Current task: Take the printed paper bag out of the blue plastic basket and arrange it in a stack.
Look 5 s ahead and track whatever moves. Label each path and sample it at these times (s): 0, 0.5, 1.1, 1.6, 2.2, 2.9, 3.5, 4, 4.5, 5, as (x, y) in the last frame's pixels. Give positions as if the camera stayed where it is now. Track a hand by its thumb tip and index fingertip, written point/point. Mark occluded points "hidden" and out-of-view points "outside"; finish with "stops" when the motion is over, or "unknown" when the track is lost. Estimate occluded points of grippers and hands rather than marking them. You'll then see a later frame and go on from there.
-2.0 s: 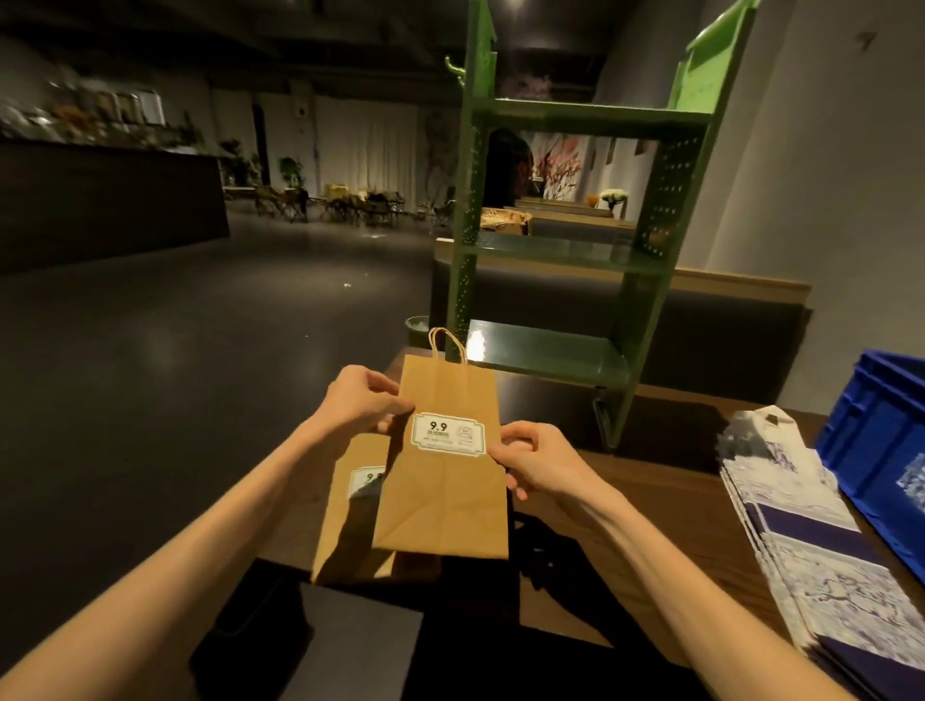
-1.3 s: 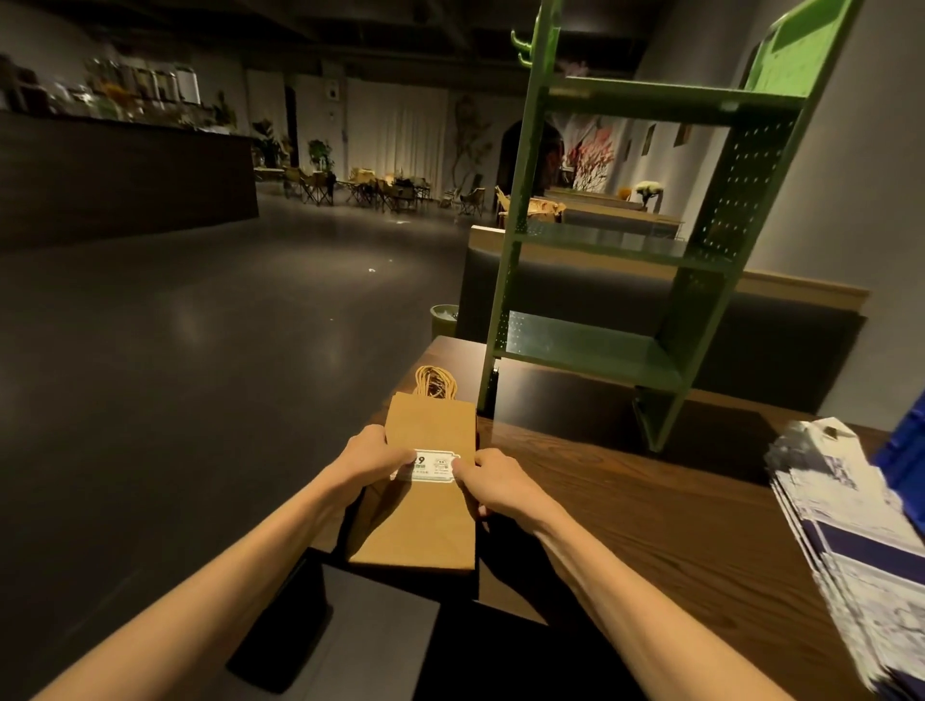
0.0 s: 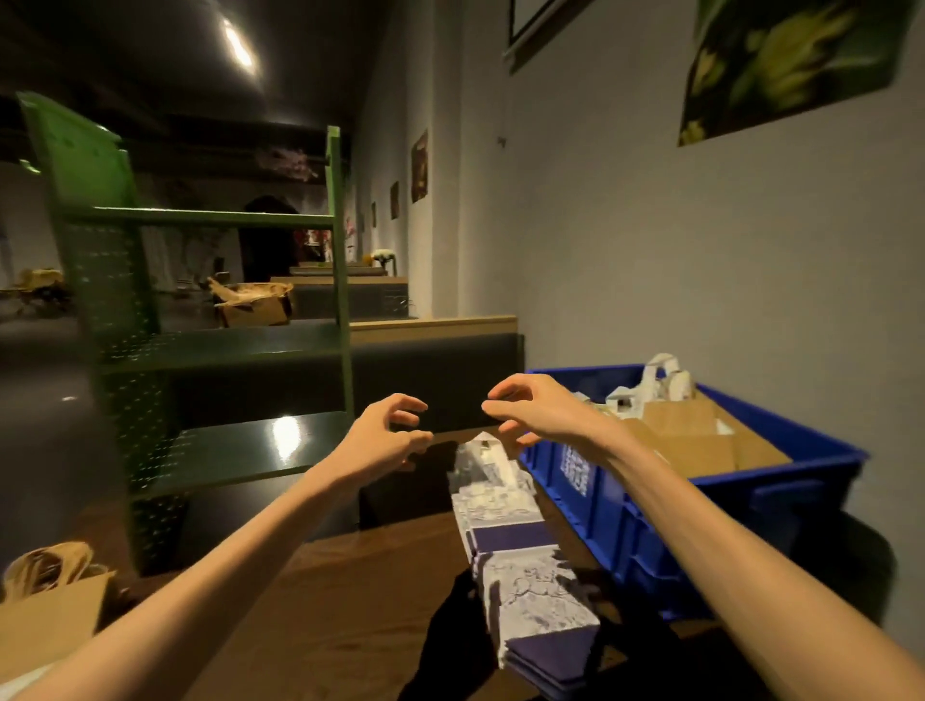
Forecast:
brown paper bag with 9.9 label: (672, 452) (672, 452) (672, 452) (653, 450) (668, 399) (617, 284) (489, 410) (420, 464) (399, 528) (401, 578)
white and navy patterned bags: hidden hidden hidden hidden (606, 367) (536, 265) (392, 407) (349, 460) (336, 575) (326, 625)
brown paper bag with twine handles: hidden hidden hidden hidden hidden hidden (309, 361) (264, 438) (266, 590) outside
left hand: (430, 434)/(428, 407) (590, 422)/(594, 402) (616, 412)/(629, 403) (611, 410)/(629, 411) (592, 398)/(612, 388) (541, 290)/(559, 304) (364, 403)/(372, 398) (336, 459)/(329, 451) (338, 524)/(306, 494) (338, 564)/(342, 578)
right hand: (485, 406)/(486, 396) (649, 400)/(652, 402) (646, 469)/(678, 439) (640, 450)/(668, 443) (676, 412)/(700, 403) (616, 320)/(617, 316) (512, 408)/(514, 394) (446, 458)/(451, 441) (421, 513)/(420, 494) (423, 568)/(420, 547)

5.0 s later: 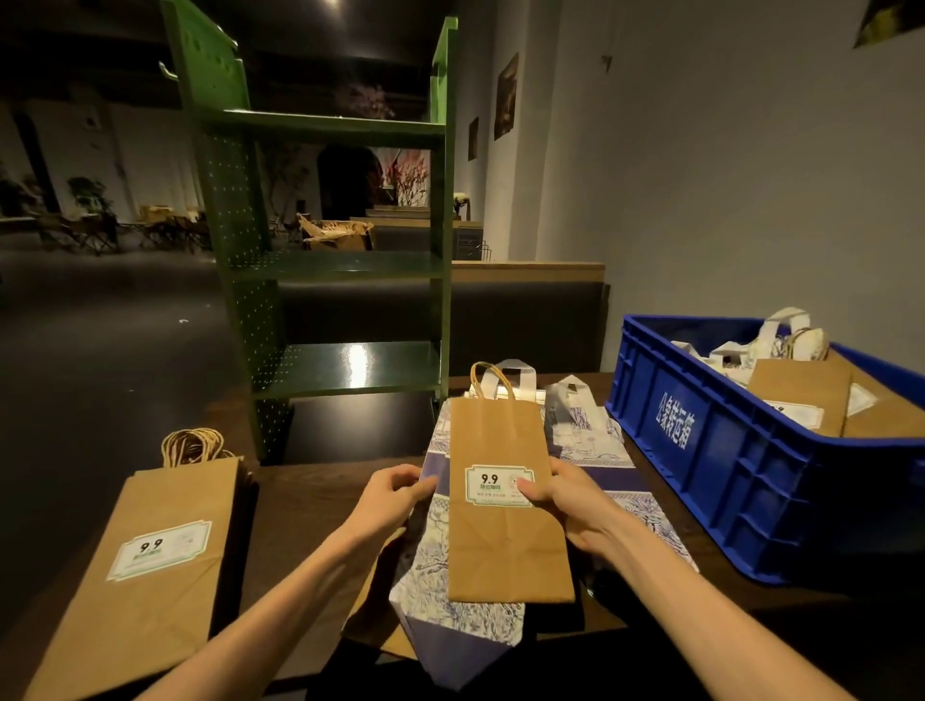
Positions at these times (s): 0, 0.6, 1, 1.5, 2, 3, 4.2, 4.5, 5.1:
brown paper bag with 9.9 label: (503, 496) (507, 500) (508, 566) (508, 566) (508, 566) (508, 566) (505, 515) (522, 528) (584, 528)
white and navy patterned bags: (426, 528) (410, 424) (452, 361) (493, 388) (580, 396) (602, 507) (607, 480) stops
brown paper bag with twine handles: (379, 593) (379, 593) (379, 593) (379, 593) (379, 593) (379, 593) (427, 609) (424, 626) (433, 588)
left hand: (438, 477)/(441, 489) (394, 398)/(399, 375) (407, 359)/(409, 341) (464, 461)/(471, 430) (582, 428)/(581, 410) (606, 482)/(559, 488) (420, 521)/(398, 521) (493, 603)/(469, 541) (469, 568)/(466, 549)
right hand: (516, 493)/(512, 474) (521, 499)/(516, 491) (513, 381)/(498, 378) (506, 431)/(507, 418) (613, 396)/(618, 367) (627, 483)/(655, 478) (530, 482)/(538, 492) (539, 481)/(558, 448) (581, 465)/(591, 442)

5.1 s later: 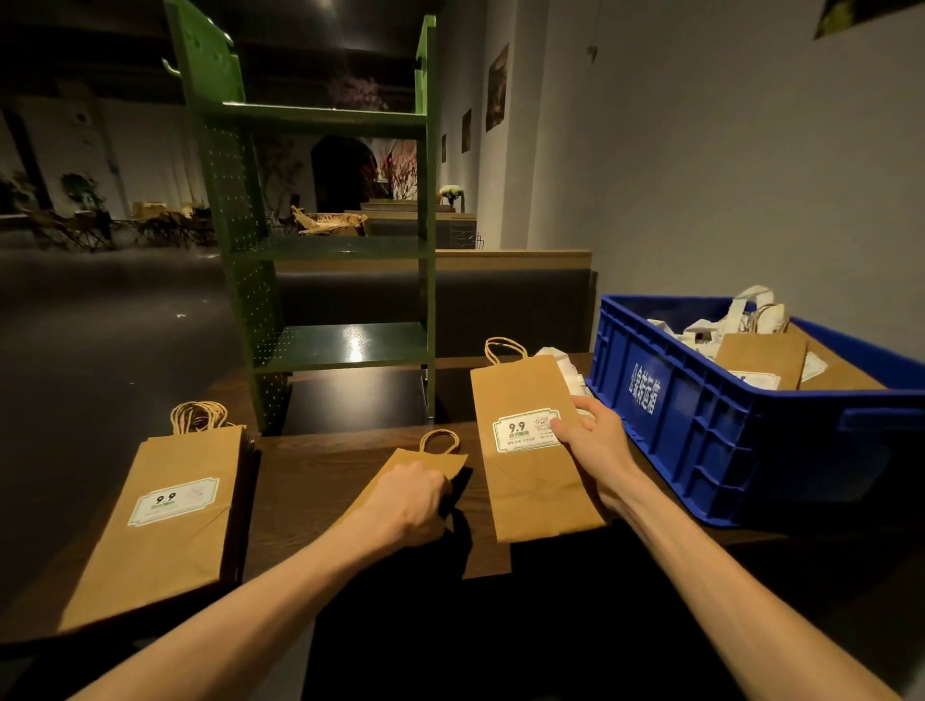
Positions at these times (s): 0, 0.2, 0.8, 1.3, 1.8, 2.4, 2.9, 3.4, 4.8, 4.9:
brown paper bag with 9.9 label: (532, 445) (525, 425) (438, 395) (426, 406) (432, 406) (245, 387) (139, 524) (145, 520) (169, 473) (169, 473)
brown paper bag with twine handles: (409, 494) (412, 472) (440, 407) hidden hidden hidden hidden hidden hidden hidden
left hand: (451, 512)/(449, 498) (418, 434)/(432, 419) (416, 376)/(417, 363) (402, 387)/(411, 369) (414, 420)/(411, 406) (247, 368)/(244, 372) (149, 498)/(120, 540) (152, 497)/(131, 536) (413, 331)/(413, 314) (457, 327)/(457, 310)
right hand: (551, 420)/(562, 403) (546, 408)/(553, 392) (477, 385)/(507, 344) (461, 387)/(466, 372) (450, 422)/(467, 414) (319, 371)/(321, 363) (183, 502)/(219, 501) (203, 488)/(214, 499) (450, 333)/(463, 308) (501, 326)/(510, 301)

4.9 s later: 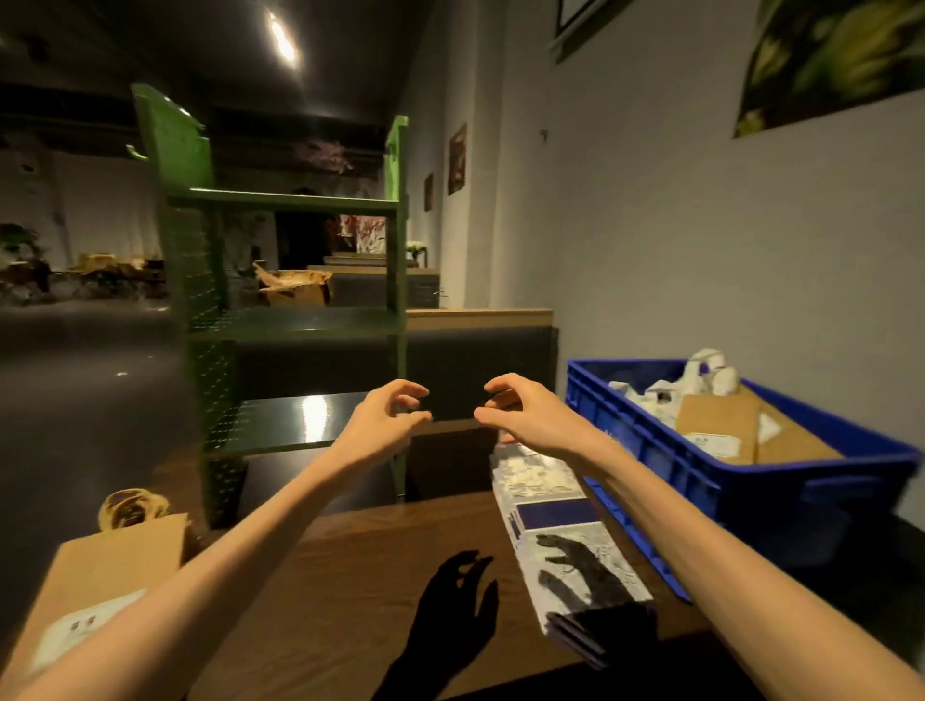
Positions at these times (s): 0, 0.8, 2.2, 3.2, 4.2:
bunch of brown labelled paper bags: (718, 429) (718, 429) (689, 379) (580, 331) (425, 587)
white and navy patterned bags: hidden hidden (671, 293) (583, 204) (428, 475)
left hand: (429, 412)/(428, 393) (642, 405)/(647, 390) (643, 376)/(650, 368) (531, 300)/(538, 305) (370, 560)/(374, 563)
right hand: (474, 412)/(482, 384) (700, 413)/(707, 411) (713, 391)/(712, 380) (619, 346)/(602, 330) (462, 572)/(476, 554)

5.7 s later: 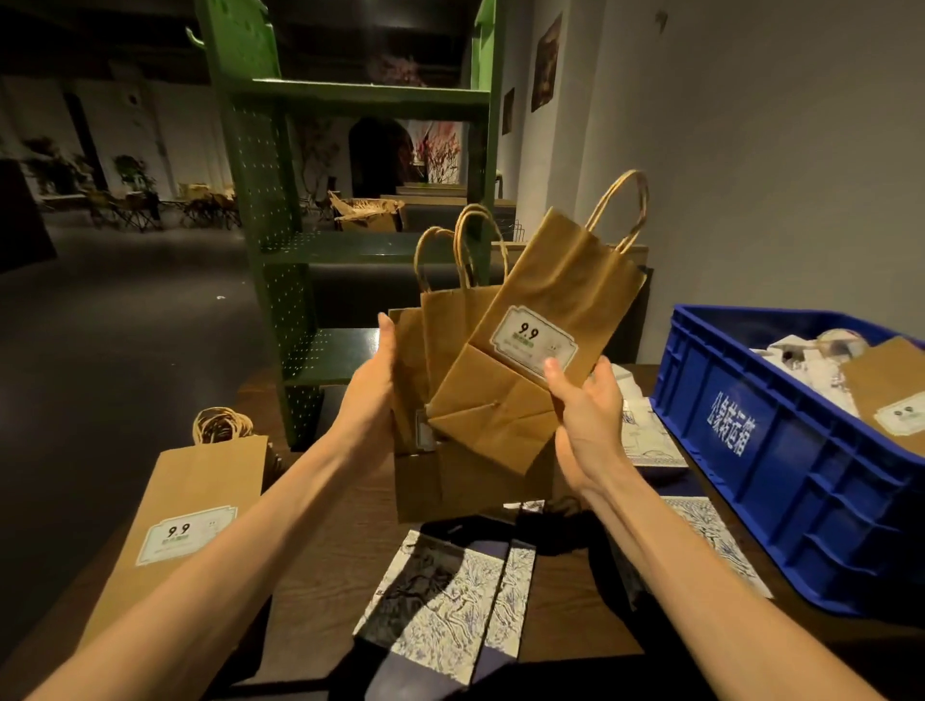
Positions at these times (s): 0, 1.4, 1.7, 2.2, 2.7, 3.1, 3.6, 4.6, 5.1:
bunch of brown labelled paper bags: (491, 383) (358, 411) (213, 470) (190, 541) (190, 543) (186, 535) stops
white and navy patterned bags: (451, 593) (451, 593) (451, 593) (451, 593) (451, 593) (451, 593) (501, 584) (540, 400) (530, 396)
left hand: (393, 324)/(426, 346) (378, 404)/(372, 386) (199, 420)/(184, 410) (194, 517)/(169, 494) (192, 498)/(151, 438) (353, 468)/(355, 435) (468, 526)/(467, 523) (467, 376)/(492, 362) (471, 370)/(501, 384)
right hand: (543, 364)/(558, 348) (391, 416)/(395, 393) (234, 468)/(264, 437) (214, 536)/(255, 497) (230, 498)/(258, 495) (362, 464)/(400, 433) (527, 515)/(535, 502) (596, 361)/(606, 335) (569, 358)/(570, 339)

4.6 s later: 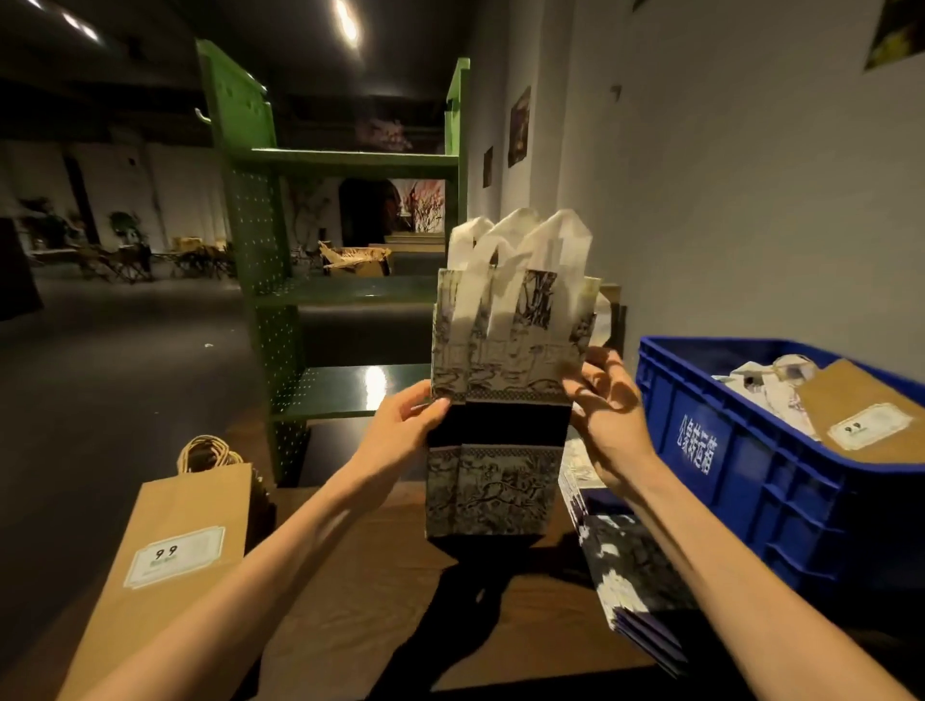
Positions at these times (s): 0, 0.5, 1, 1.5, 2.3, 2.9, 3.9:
white and navy patterned bags: (503, 405) (498, 406) (499, 396) (537, 376) (629, 518) (632, 431) (632, 431)
left hand: (444, 396)/(467, 382) (448, 390)/(476, 403) (470, 436)/(486, 412) (523, 400)/(532, 388) (621, 530)/(602, 503) (685, 362)/(681, 339) (765, 379)/(781, 369)
right hand: (562, 379)/(569, 355) (538, 378)/(539, 361) (525, 407)/(522, 384) (569, 381)/(570, 359) (652, 505)/(667, 486) (720, 355)/(718, 340) (797, 444)/(815, 439)

